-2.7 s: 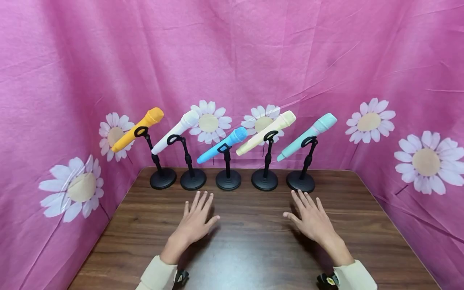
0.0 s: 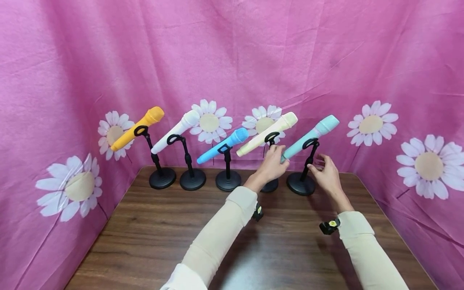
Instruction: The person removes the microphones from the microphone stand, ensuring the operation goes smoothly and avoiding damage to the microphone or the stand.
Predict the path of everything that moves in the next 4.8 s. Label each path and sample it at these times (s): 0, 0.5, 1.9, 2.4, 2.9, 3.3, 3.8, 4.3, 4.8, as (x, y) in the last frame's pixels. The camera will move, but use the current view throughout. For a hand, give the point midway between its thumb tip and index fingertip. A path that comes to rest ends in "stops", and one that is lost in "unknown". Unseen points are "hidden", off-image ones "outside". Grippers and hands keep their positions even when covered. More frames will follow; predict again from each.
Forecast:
mint green microphone: (309, 139) (308, 139) (310, 149) (306, 152) (301, 152) (292, 154) (279, 157) (265, 164) (257, 169)
black microphone stand with round base: (306, 170) (306, 171) (303, 183) (299, 185) (294, 187) (287, 189) (277, 193) (266, 198) (259, 201)
left hand: (293, 153) (298, 154) (302, 158) (300, 161) (293, 162) (284, 163) (272, 169) (258, 176) (251, 181)
right hand: (320, 160) (315, 161) (311, 174) (307, 177) (300, 179) (293, 180) (282, 185) (269, 192) (262, 196)

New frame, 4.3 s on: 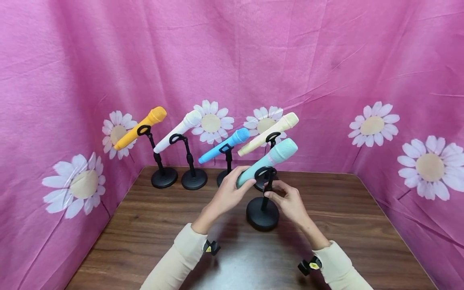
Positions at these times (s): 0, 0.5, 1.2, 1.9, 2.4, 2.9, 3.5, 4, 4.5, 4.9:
mint green microphone: (266, 164) (257, 168) (253, 169) (254, 169) (255, 169) (255, 169) (254, 168) (252, 170) (249, 174) (248, 175)
black microphone stand with round base: (266, 197) (260, 201) stops
left hand: (259, 175) (251, 180) (249, 181) (250, 178) (260, 172) (260, 175) (259, 176) (259, 177) stops
right hand: (270, 191) (263, 195) stops

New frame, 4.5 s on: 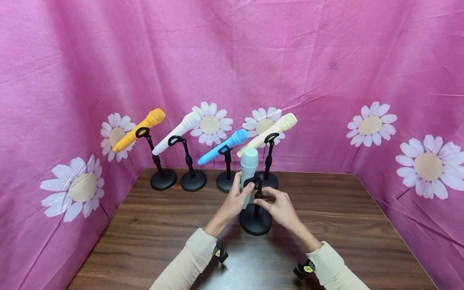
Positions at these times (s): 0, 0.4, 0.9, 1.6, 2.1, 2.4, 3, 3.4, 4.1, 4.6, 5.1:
left hand: (257, 178) (256, 181) (256, 182) (256, 182) (255, 169) (260, 168) (261, 169) (261, 169) (262, 168) (261, 163) (261, 161)

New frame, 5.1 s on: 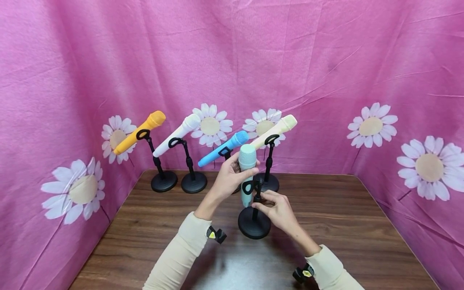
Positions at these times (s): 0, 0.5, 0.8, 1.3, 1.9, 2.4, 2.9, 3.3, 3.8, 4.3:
mint green microphone: (247, 172) (247, 169) (247, 168) (247, 165) (247, 161) (247, 157) (247, 153) (247, 151) (240, 141) (229, 136)
left hand: (261, 163) (261, 158) (261, 156) (261, 154) (261, 150) (261, 145) (262, 141) (262, 138) (253, 124) (241, 118)

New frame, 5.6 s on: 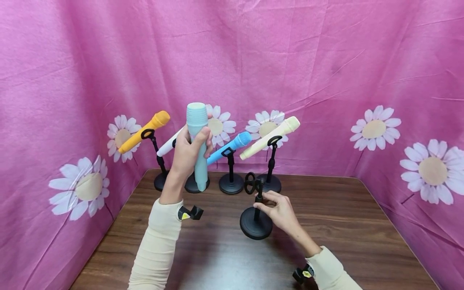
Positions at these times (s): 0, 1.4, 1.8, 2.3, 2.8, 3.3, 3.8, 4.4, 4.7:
mint green microphone: (199, 147) (168, 172) (160, 182) (151, 199) (147, 205) (145, 212) (143, 218) (139, 226) (138, 226)
left hand: (214, 122) (181, 156) (172, 167) (164, 181) (161, 189) (156, 199) (151, 206) (150, 216) (149, 215)

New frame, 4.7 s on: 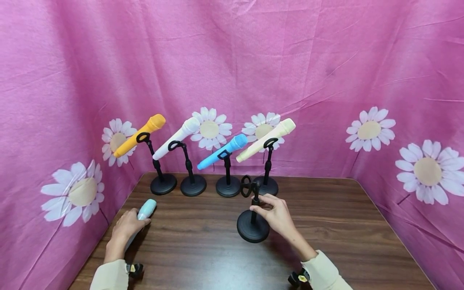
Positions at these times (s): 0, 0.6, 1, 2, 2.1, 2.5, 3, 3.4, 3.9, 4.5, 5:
left hand: (145, 219) (145, 219) (145, 217) (146, 222) (147, 222) (148, 220) (158, 202) (202, 184) (250, 180) (258, 184) (259, 184)

